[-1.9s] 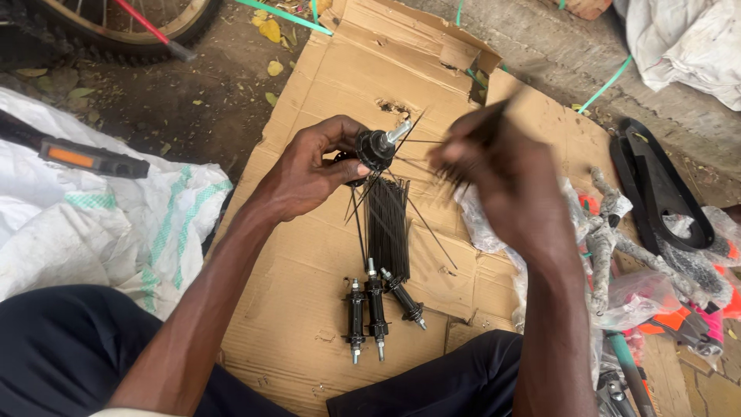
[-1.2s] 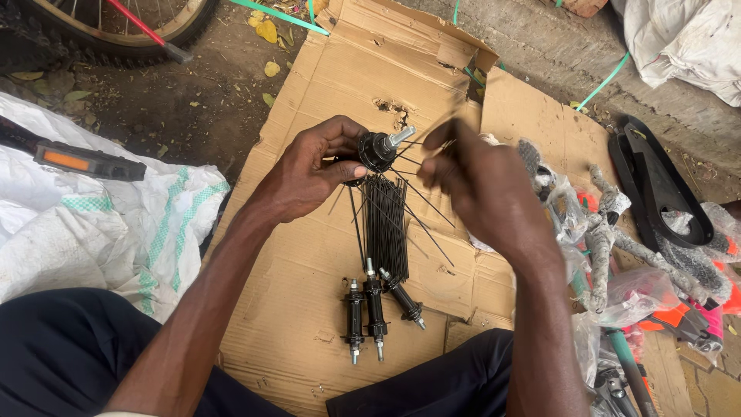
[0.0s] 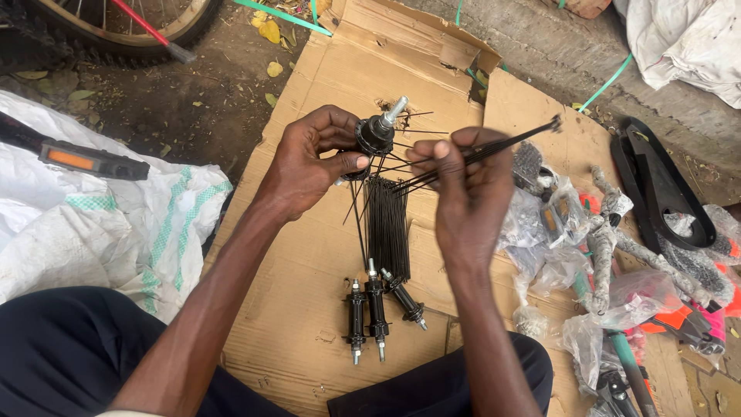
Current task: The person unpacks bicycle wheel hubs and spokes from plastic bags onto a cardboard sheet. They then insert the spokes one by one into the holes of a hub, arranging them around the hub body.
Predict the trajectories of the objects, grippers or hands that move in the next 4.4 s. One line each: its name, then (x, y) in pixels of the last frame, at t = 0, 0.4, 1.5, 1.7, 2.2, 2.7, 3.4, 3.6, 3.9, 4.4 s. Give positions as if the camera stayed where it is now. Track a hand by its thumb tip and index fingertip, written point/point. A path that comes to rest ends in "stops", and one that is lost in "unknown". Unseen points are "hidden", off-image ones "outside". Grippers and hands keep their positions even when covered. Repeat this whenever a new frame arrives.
black bicycle wheel hub: (370, 141) (372, 141) (373, 140) (371, 141) (375, 149) (375, 150) (382, 184) (387, 191) (392, 190) (388, 186)
small bunch of black spokes: (477, 155) (459, 164) (448, 156) (444, 183) (491, 143) (462, 154) hidden hidden hidden hidden
left hand: (366, 165)/(364, 136) (367, 165)/(365, 134) (366, 165)/(367, 135) (362, 162)/(370, 131) (356, 162)/(383, 136) (362, 162)/(386, 138) (339, 188)/(386, 176) (333, 190)/(389, 179) (336, 197)/(397, 180) (338, 198)/(394, 181)
right hand: (441, 144)/(451, 135) (422, 152)/(433, 143) (409, 167)/(419, 151) (403, 195)/(409, 190) (458, 141)/(468, 132) (424, 154)/(431, 149) (411, 210)/(409, 210) (419, 181)/(406, 175) (364, 249)/(333, 189) (340, 294)/(329, 235)

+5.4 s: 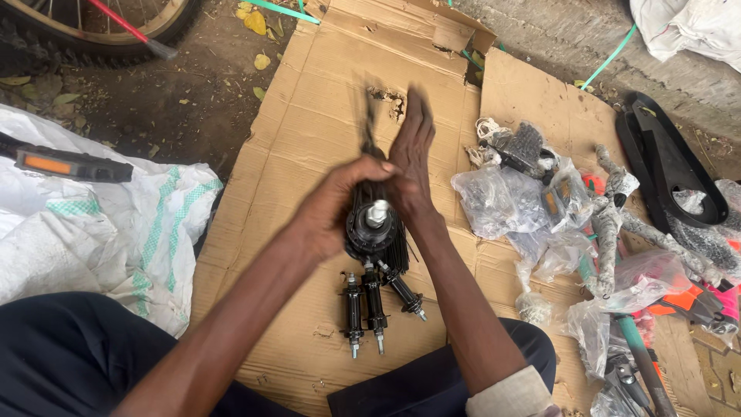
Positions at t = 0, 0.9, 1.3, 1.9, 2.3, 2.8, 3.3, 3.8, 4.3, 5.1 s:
black bicycle wheel hub: (373, 226) (318, 167) (322, 169) (322, 178) (323, 170) (329, 162) (333, 160) (330, 163) (335, 168) (338, 177)
small bunch of black spokes: hidden (436, 207) (443, 188) (431, 151) (444, 150) (410, 179) (436, 155) (443, 154) (477, 136) (492, 118)
left hand: (391, 166)/(395, 169) (279, 86)/(285, 90) (282, 87)/(283, 97) (294, 91)/(301, 103) (285, 86)/(291, 95) (274, 83)/(283, 95) (275, 85)/(285, 94) (276, 89)/(284, 96) (287, 91)/(292, 99) (297, 94)/(303, 104)
right hand: (377, 158)/(406, 111) (434, 184)/(432, 182) (429, 182)/(430, 170) (402, 151)/(419, 124) (406, 150)/(414, 130) (387, 176)/(385, 169) (408, 158)/(424, 133) (406, 165)/(411, 152) (439, 132)/(451, 121) (445, 120)/(448, 109)

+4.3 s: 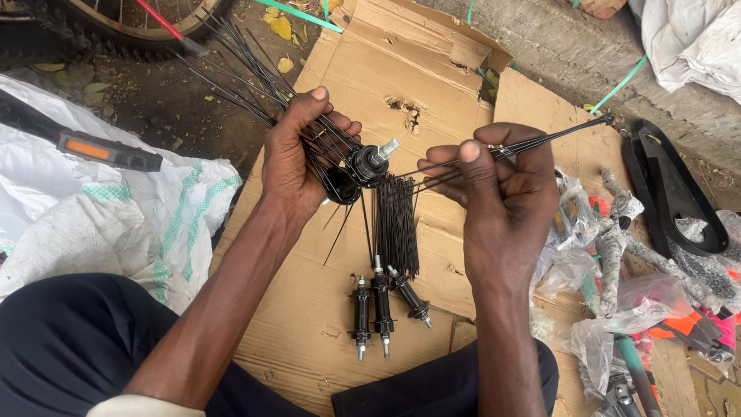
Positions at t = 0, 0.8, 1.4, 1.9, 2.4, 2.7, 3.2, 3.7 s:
black bicycle wheel hub: (358, 173) (360, 182) (364, 188) (362, 195) (365, 192) (363, 196) (344, 187) (331, 210)
small bunch of black spokes: (504, 152) (519, 136) (439, 154) (512, 134) hidden hidden hidden hidden
left hand: (320, 96)/(322, 104) (329, 100)/(332, 109) (338, 105)/(340, 114) (347, 112)/(348, 118) (345, 103)/(350, 110) (351, 99)/(351, 104) (265, 69)/(291, 71) (298, 140)/(298, 147)
right hand: (468, 145)/(479, 136) (475, 134)/(477, 124) (422, 171)/(420, 162) (465, 135)/(476, 118) (353, 250)/(411, 135) (324, 253)/(332, 233) (387, 258)/(403, 231) (364, 262)/(379, 240)

